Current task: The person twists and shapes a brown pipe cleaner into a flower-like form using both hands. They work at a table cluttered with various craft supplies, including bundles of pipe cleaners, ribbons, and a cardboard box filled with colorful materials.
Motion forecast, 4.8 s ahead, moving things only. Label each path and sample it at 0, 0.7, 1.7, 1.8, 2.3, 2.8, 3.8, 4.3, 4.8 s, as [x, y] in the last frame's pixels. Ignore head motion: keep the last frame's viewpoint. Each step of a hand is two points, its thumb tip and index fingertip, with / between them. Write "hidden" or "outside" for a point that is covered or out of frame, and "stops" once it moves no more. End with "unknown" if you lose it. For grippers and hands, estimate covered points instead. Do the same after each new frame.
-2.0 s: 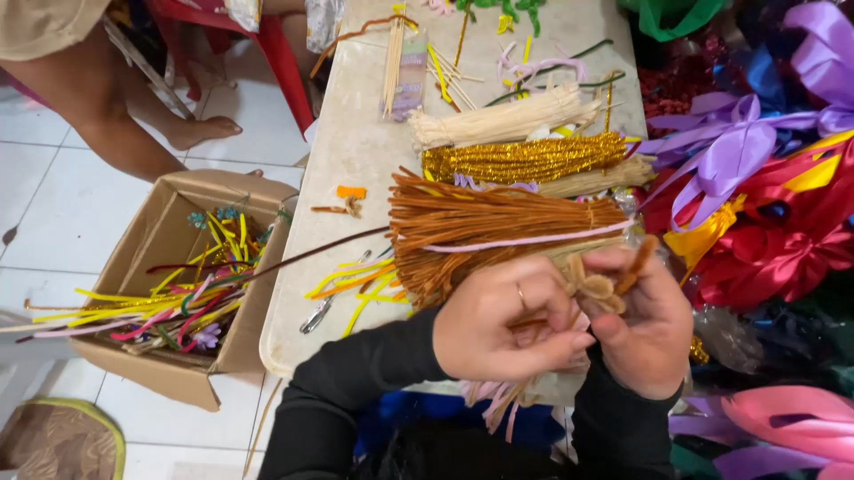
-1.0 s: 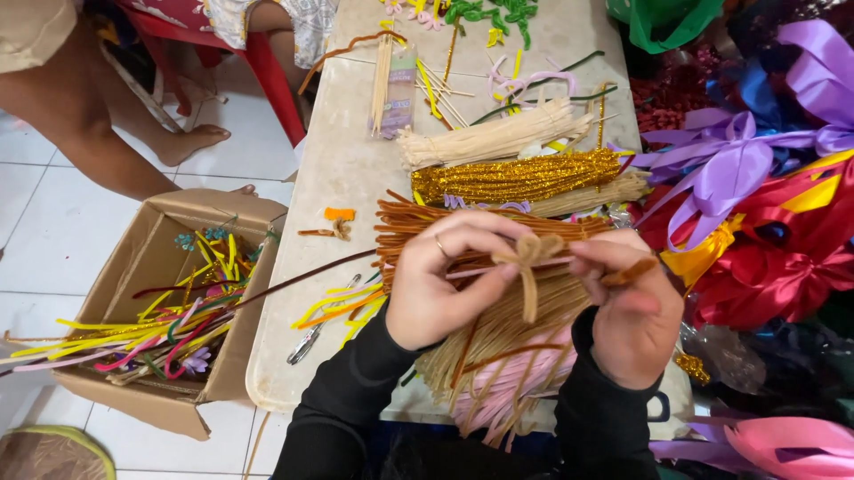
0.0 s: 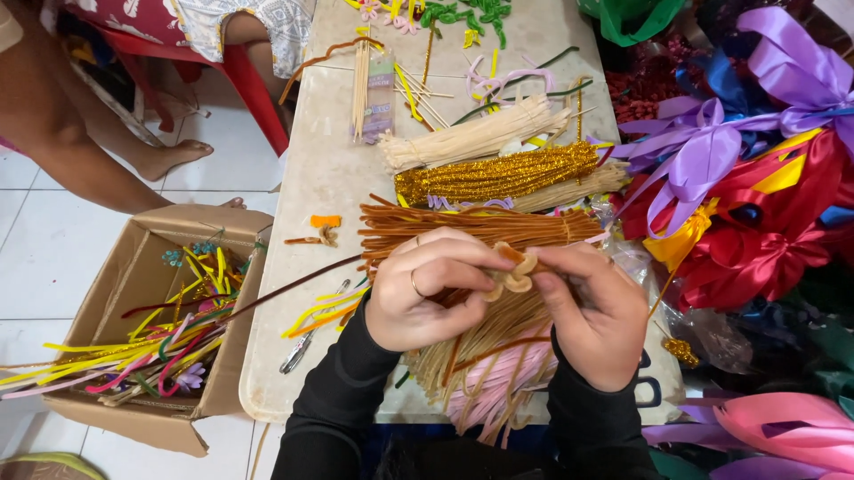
tan pipe cleaner flower: [512, 271] [506, 253] [504, 282] [504, 287] [520, 284] [513, 279] [529, 306] [534, 334] [542, 334]
short brown pipe cleaner: [511, 253] [519, 232] [534, 265] [539, 277] [561, 287] [555, 286] [539, 301] [519, 297] [545, 350]
left hand: [495, 284]/[496, 288] [498, 279]/[516, 260] [489, 277]/[501, 279] [497, 282]/[503, 284] [509, 283]/[516, 279] [490, 274]/[507, 269] [497, 299]/[519, 293] [516, 328]/[530, 324] [506, 295]/[526, 268]
right hand: [541, 269]/[539, 254] [537, 268]/[563, 270] [556, 309]/[541, 258] [518, 296]/[526, 275] [528, 287]/[540, 278] [584, 278]/[593, 274] [558, 313]/[569, 294] [562, 332]/[532, 303] [581, 327]/[561, 316]

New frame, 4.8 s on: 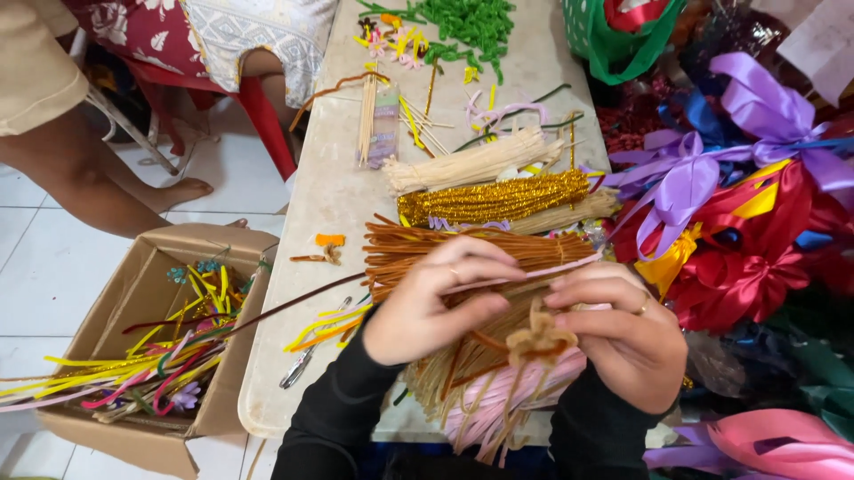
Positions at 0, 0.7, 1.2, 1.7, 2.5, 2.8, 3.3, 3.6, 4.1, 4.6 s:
tan pipe cleaner flower: [538, 337] [525, 354] [536, 389] [550, 366] [543, 386] [541, 410] [537, 363] [528, 364] [525, 363] [535, 370]
short brown pipe cleaner: [540, 352] [542, 381] [543, 401] [564, 401] [554, 424] [542, 401] [543, 375] [553, 350] [531, 365] [538, 371]
left hand: [504, 301]/[522, 275] [523, 380]/[546, 345] [524, 396]/[548, 373] [542, 377]/[570, 347] [535, 390]/[560, 369] [534, 412]/[560, 395] [531, 365]/[546, 348] [526, 379]/[549, 354] [522, 367]/[547, 346] [534, 382]/[563, 370]
right hand: [574, 330]/[555, 321] [556, 356]/[538, 346] [559, 362]/[548, 351] [569, 315]/[556, 319] [561, 332]/[542, 322] [571, 305]/[553, 305] [527, 428]/[518, 304] [536, 378]/[520, 317] [549, 352]/[540, 332] [552, 350]/[549, 339]

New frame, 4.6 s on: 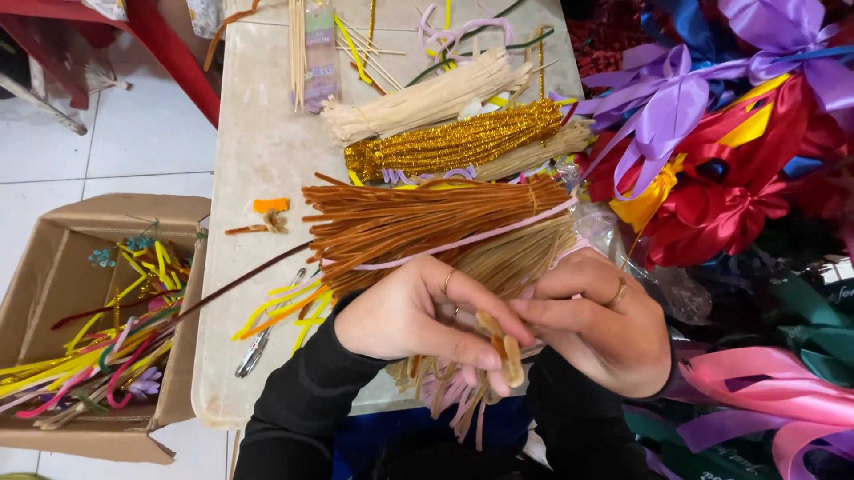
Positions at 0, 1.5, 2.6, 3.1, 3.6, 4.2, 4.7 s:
tan pipe cleaner flower: [502, 349] [472, 422] [485, 427] [477, 377] [474, 368] outside outside
short brown pipe cleaner: [504, 349] [495, 335] [508, 370] [501, 309] [491, 326] [477, 467] hidden
left hand: [500, 366]/[531, 348] [478, 457]/[523, 456] [474, 442]/[528, 445] [481, 383]/[529, 354] [478, 387]/[507, 384] outside outside/[467, 411]
right hand: [520, 321]/[515, 312] [516, 327]/[541, 287] [541, 344]/[524, 341] [534, 298]/[514, 293] [495, 345]/[496, 297] outside/[493, 421] outside

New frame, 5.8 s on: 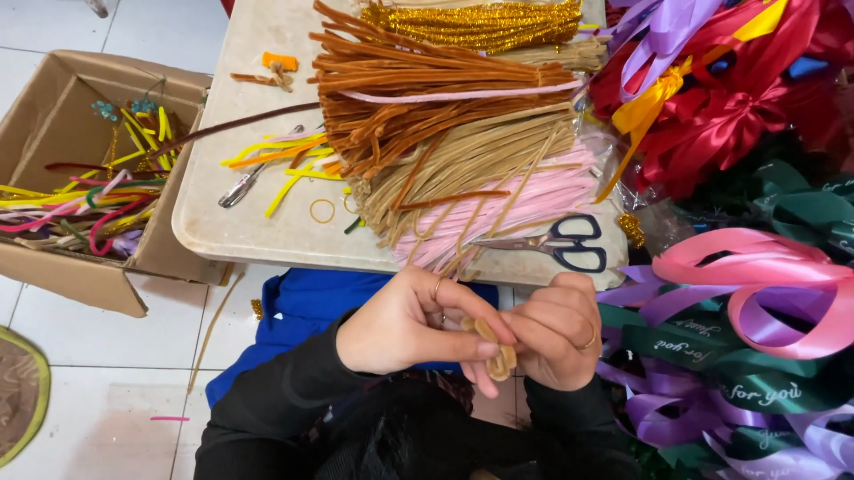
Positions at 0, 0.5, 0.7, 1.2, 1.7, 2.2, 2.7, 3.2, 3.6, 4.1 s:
tan pipe cleaner flower: [494, 349] [502, 334] [510, 337] [499, 323] [508, 318] [491, 321] [372, 305] [327, 289] [370, 237] [440, 177]
short brown pipe cleaner: hidden hidden hidden hidden hidden hidden [427, 285] [373, 268] [412, 218] [464, 157]
left hand: [494, 359]/[513, 344] [502, 343]/[520, 322] [511, 348]/[530, 327] [512, 340]/[533, 322] [521, 332]/[542, 317] [490, 331]/[528, 313] [375, 318]/[407, 308] [333, 296]/[361, 292] [374, 237]/[403, 235] [442, 177]/[466, 177]
right hand: [496, 335]/[502, 316] [496, 305]/[503, 306] [506, 312]/[515, 312] [505, 312]/[509, 303] [515, 355]/[517, 297] [491, 337]/[495, 297] [460, 331]/[475, 304] [527, 319]/[522, 317] [487, 316]/[491, 314] [477, 336]/[475, 335]

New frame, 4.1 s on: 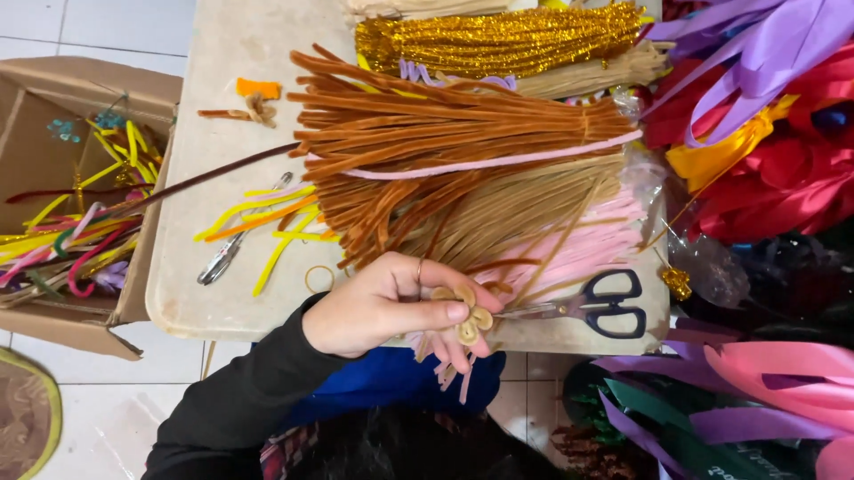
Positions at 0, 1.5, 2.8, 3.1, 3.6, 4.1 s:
tan pipe cleaner flower: [463, 313] [411, 415] [445, 394] [447, 369] [455, 376] [455, 322]
short brown pipe cleaner: [494, 287] [465, 399] [471, 348] [486, 335] [500, 340] [500, 309]
left hand: [465, 317]/[496, 311] [415, 418]/[449, 428] [447, 401]/[468, 408] [455, 385]/[479, 378] [460, 386]/[488, 384] [455, 323]/[472, 307]
right hand: [491, 355]/[488, 352] [510, 342]/[493, 345] [483, 332]/[475, 330] [480, 343]/[469, 325] [496, 348]/[481, 338] [522, 315]/[511, 284]

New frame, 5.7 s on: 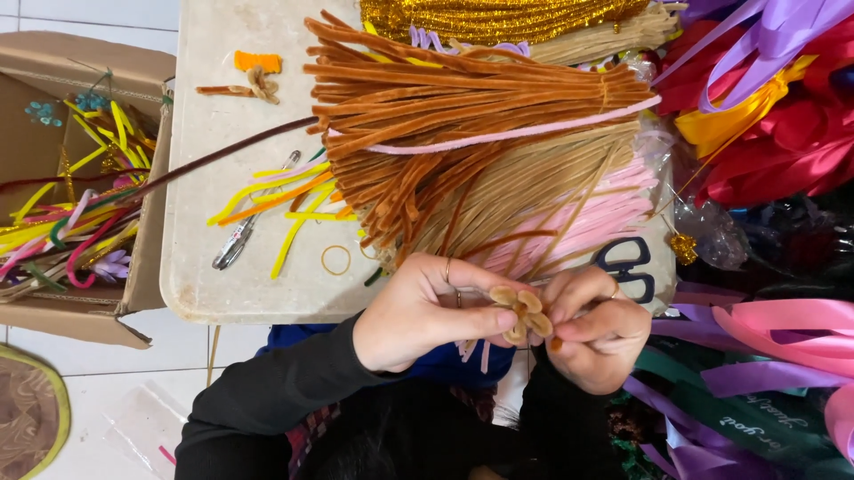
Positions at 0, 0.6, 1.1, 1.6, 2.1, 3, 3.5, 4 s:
tan pipe cleaner flower: [520, 313] [521, 308] [523, 310] [519, 290] [523, 285] [527, 265] [536, 277] [530, 287]
short brown pipe cleaner: [554, 341] [533, 286] [525, 278] [524, 295] [532, 290] [503, 224] [498, 224] [517, 245]
left hand: [513, 327]/[536, 297] [517, 315]/[530, 288] [515, 319]/[522, 297] [510, 297]/[519, 269] [518, 293]/[517, 269] [516, 269]/[523, 256] [523, 278]/[529, 270] [522, 298]/[522, 287]
right hand: [555, 343]/[564, 331] [548, 320]/[551, 309] [551, 330]/[550, 314] [524, 326]/[528, 312] [517, 319]/[533, 305] [521, 269]/[539, 273] [540, 269]/[558, 289] [524, 299]/[541, 304]

